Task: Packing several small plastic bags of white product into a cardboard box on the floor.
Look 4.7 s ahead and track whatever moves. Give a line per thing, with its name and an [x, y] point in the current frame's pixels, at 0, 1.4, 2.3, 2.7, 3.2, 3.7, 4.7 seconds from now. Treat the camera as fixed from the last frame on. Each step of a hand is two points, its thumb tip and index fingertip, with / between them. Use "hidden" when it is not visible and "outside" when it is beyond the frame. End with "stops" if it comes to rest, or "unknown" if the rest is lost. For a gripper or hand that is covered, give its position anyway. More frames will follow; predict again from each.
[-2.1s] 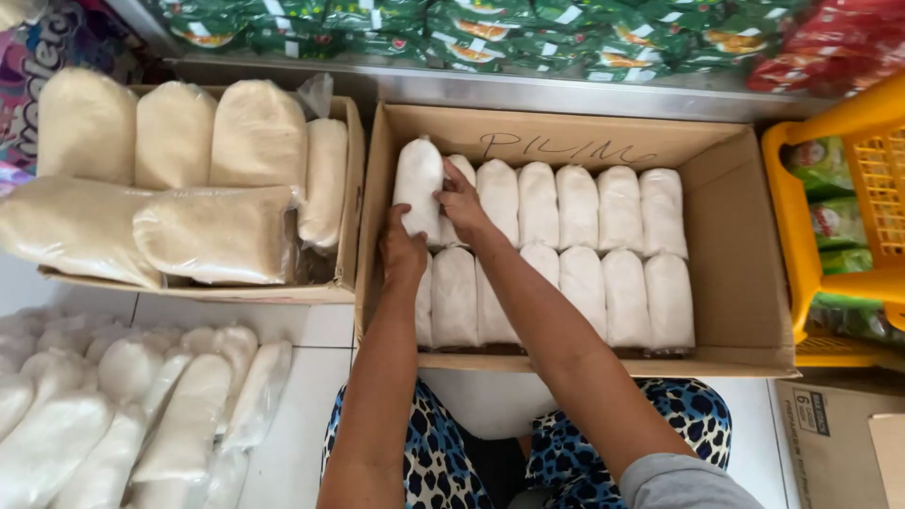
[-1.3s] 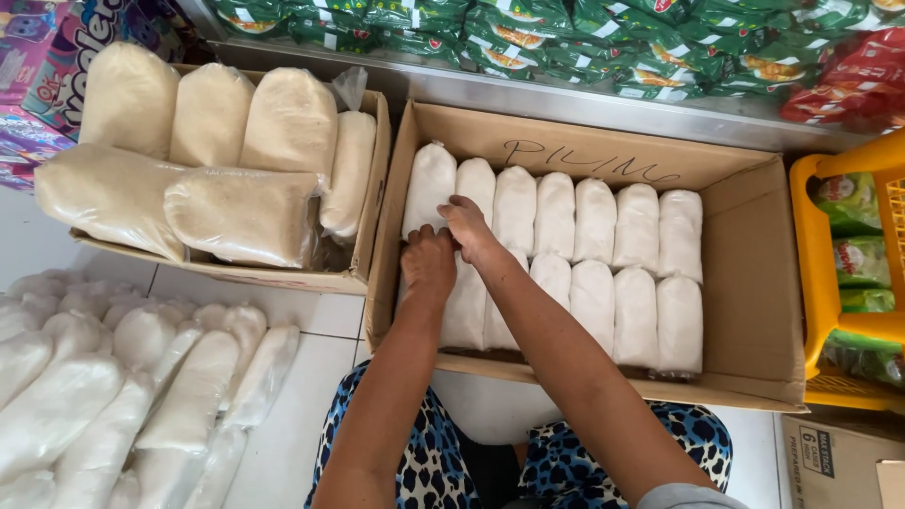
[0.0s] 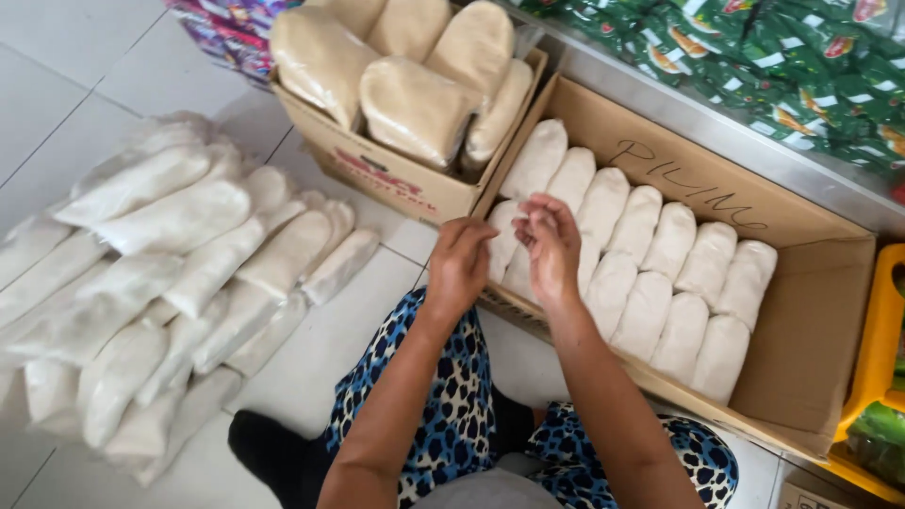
small plastic bag of white product: [341, 266] [345, 270] [360, 301] [384, 322] [436, 354] [507, 370] [544, 365]
left hand: [483, 243]/[493, 232] [336, 296]/[322, 303] [337, 338]/[338, 332] [367, 370]/[360, 351] [423, 393]/[418, 378] [505, 406]/[500, 381] [535, 415]/[526, 393]
right hand: [537, 215]/[537, 201] [367, 284]/[364, 272] [381, 291]/[367, 286] [404, 320]/[394, 304] [468, 349]/[457, 319] [554, 357]/[540, 341] [573, 366]/[563, 350]

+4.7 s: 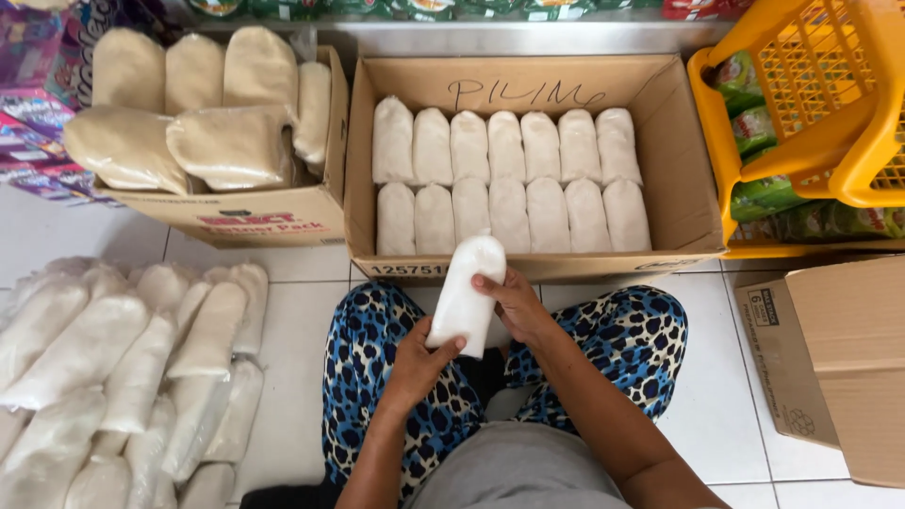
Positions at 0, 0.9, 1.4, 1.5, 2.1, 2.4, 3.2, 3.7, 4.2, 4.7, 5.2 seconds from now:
small plastic bag of white product: [468, 296] [456, 165] [443, 127] [443, 128] [441, 132] [443, 131] [441, 128] [427, 133] stops
left hand: [463, 336]/[453, 324] [445, 179]/[433, 181] [438, 152]/[419, 145] [437, 157]/[421, 150] [438, 159]/[417, 144] [431, 161]/[425, 145] [435, 175]/[430, 161] [402, 177]/[400, 162] [290, 325]/[289, 314] [299, 356]/[285, 351] [150, 367]/[90, 372]
right hand: [474, 280]/[467, 272] [463, 157]/[466, 149] [453, 131]/[457, 100] [452, 129]/[454, 92] [452, 139]/[459, 104] [453, 138]/[461, 106] [450, 158]/[457, 115] [420, 161]/[417, 138] [324, 317]/[312, 306] [278, 367]/[267, 362] [283, 359]/[271, 353]

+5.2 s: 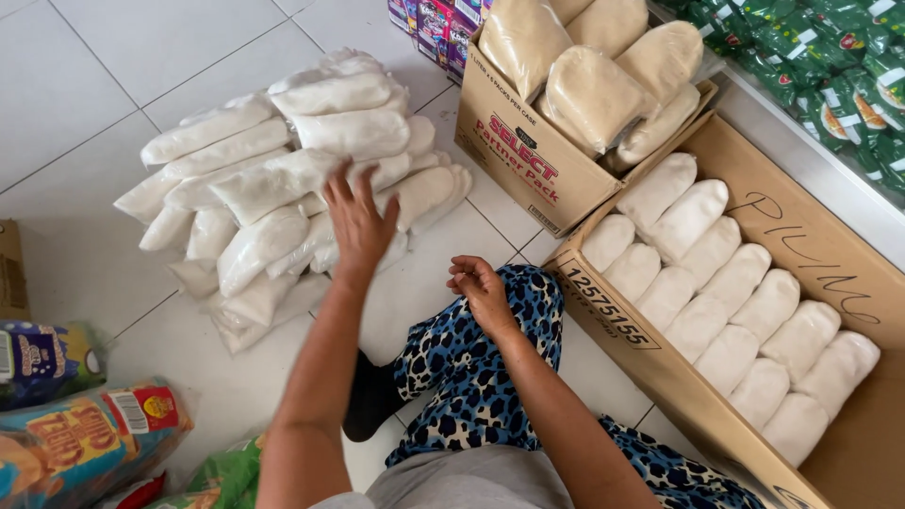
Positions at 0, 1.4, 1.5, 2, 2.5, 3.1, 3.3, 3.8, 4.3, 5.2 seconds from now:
small plastic bag of white product: hidden hidden hidden hidden hidden [425, 247] [425, 247] [425, 247] [425, 247] [469, 270]
long plastic bag of off-white product: [276, 184] [271, 196] [275, 196] [312, 232] [321, 246] [351, 256] stops
small plastic bag of white product: hidden hidden hidden [336, 100] [336, 100] [346, 114] [349, 119] [357, 131] [354, 164] [357, 164]
left hand: [395, 195]/[374, 165] [399, 170]/[362, 133] [404, 176]/[366, 145] [427, 224]/[391, 189] [432, 239]/[403, 211] [404, 151]/[368, 75] [395, 156]/[369, 77] [395, 185]/[391, 131] [394, 215]/[402, 191] [456, 295]/[460, 254]
right hand: [458, 274]/[452, 261] [458, 268]/[451, 258] [457, 268]/[451, 258] [458, 270]/[451, 261] [459, 269]/[451, 260] [461, 264]/[454, 257] [463, 260]/[456, 253] [459, 263]/[452, 255] [462, 270]/[453, 262] [485, 273]/[476, 261]

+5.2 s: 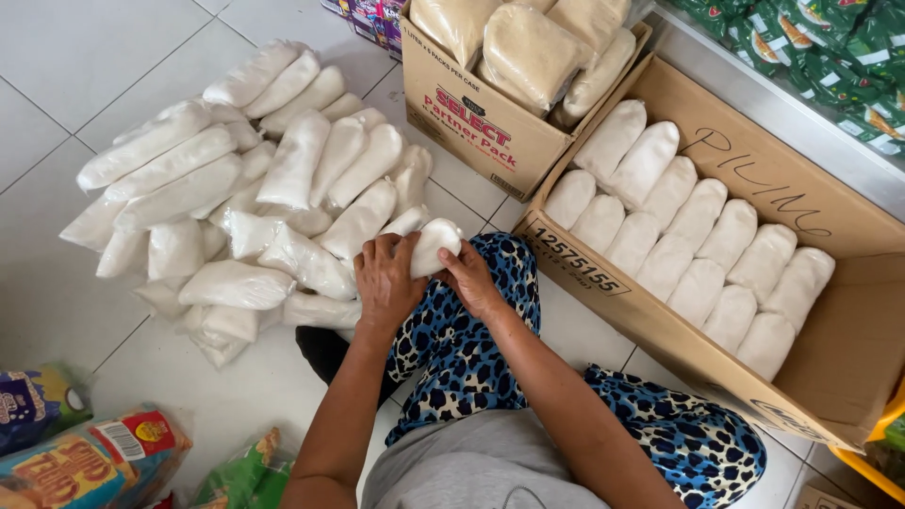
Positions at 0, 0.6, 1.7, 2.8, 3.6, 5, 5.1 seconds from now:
small plastic bag of white product: [431, 247] [440, 275] [441, 285] [434, 293] [492, 300] [704, 255] [706, 242]
left hand: [418, 275]/[414, 232] [432, 283]/[416, 267] [447, 279]/[429, 263] [451, 294]/[442, 284] [506, 273]/[502, 265] [694, 274]/[670, 258] [709, 248]/[679, 248]
right hand: [444, 248]/[436, 238] [475, 239]/[447, 236] [450, 274]/[447, 246] [458, 272]/[448, 249] [500, 322]/[491, 311] [709, 266]/[688, 262] [720, 244]/[692, 252]

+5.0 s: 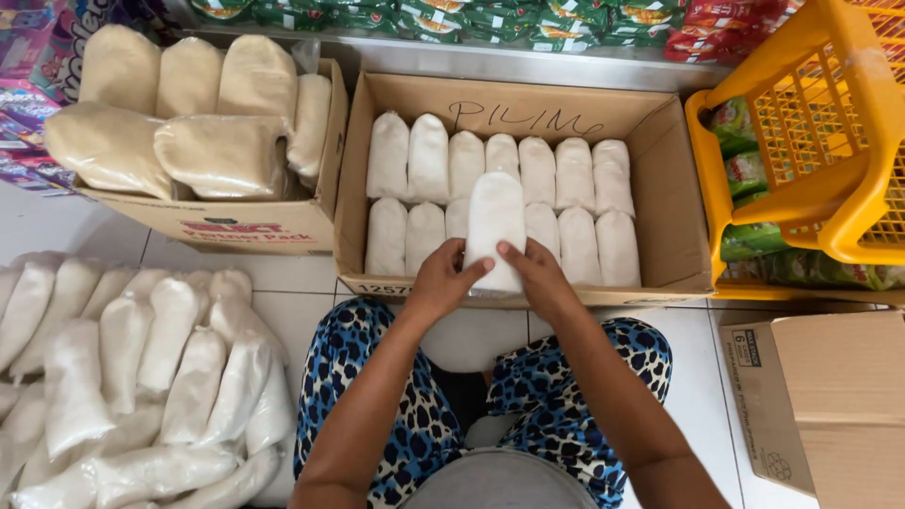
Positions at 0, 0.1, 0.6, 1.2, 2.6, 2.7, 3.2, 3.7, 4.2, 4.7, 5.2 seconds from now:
small plastic bag of white product: [496, 232] [496, 216] [481, 155] [477, 151] [475, 157] [475, 157] [471, 159] [452, 168] stops
small plastic bag of white product: [238, 389] [238, 389] [238, 389] [238, 389] [238, 389] [238, 389] [238, 389] [238, 389] [250, 377] [259, 390] [293, 413]
left hand: [490, 261]/[475, 251] [492, 227]/[480, 234] [480, 179]/[469, 174] [471, 189]/[453, 165] [464, 199]/[463, 178] [459, 199]/[462, 179] [449, 198]/[455, 203] [351, 283]/[350, 271] [262, 405]/[212, 389] [252, 412]/[221, 405] [273, 419]/[265, 405]
right hand: [502, 243]/[496, 239] [504, 214]/[498, 226] [486, 169]/[486, 164] [484, 184]/[490, 158] [484, 195]/[497, 155] [483, 196]/[496, 156] [483, 198]/[493, 170] [413, 236]/[412, 229] [281, 402]/[274, 398] [286, 385]/[284, 358] [280, 385]/[280, 379]

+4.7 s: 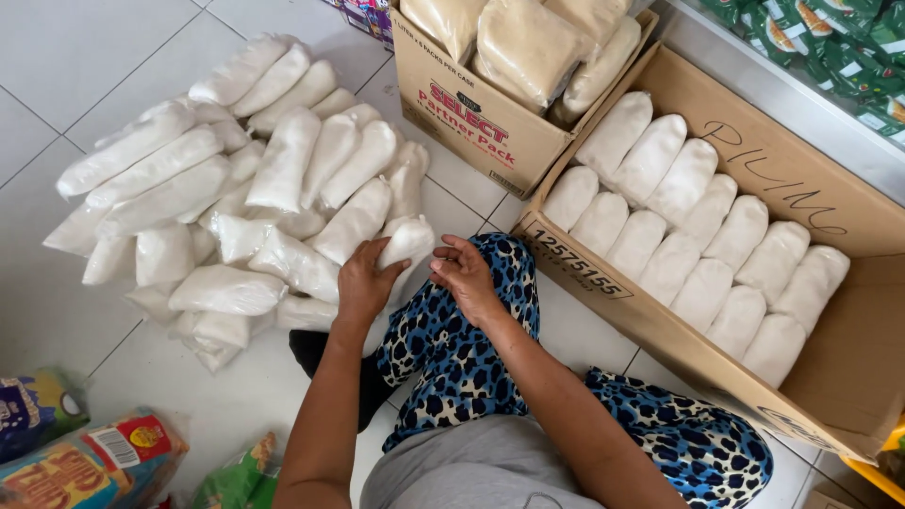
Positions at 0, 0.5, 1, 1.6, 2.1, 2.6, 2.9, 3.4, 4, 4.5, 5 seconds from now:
small plastic bag of white product: [404, 249] [416, 286] [427, 283] [428, 284] [431, 282] [430, 280] [433, 285] [431, 288] [507, 271] [674, 274] [737, 207]
left hand: [408, 263]/[389, 240] [426, 279]/[416, 264] [430, 317]/[417, 290] [435, 307]/[417, 287] [437, 324]/[420, 292] [430, 327]/[417, 304] [434, 334]/[419, 305] [438, 302]/[416, 294] [526, 289]/[517, 271] [699, 313]/[698, 262] [760, 224]/[743, 189]
right hand: [438, 261]/[443, 238] [440, 257]/[432, 253] [452, 252]/[440, 245] [435, 272]/[440, 241] [437, 277]/[447, 234] [437, 285]/[449, 235] [451, 270]/[441, 248] [449, 265]/[442, 243] [533, 325]/[547, 266] [715, 321]/[732, 273] [777, 226]/[791, 205]

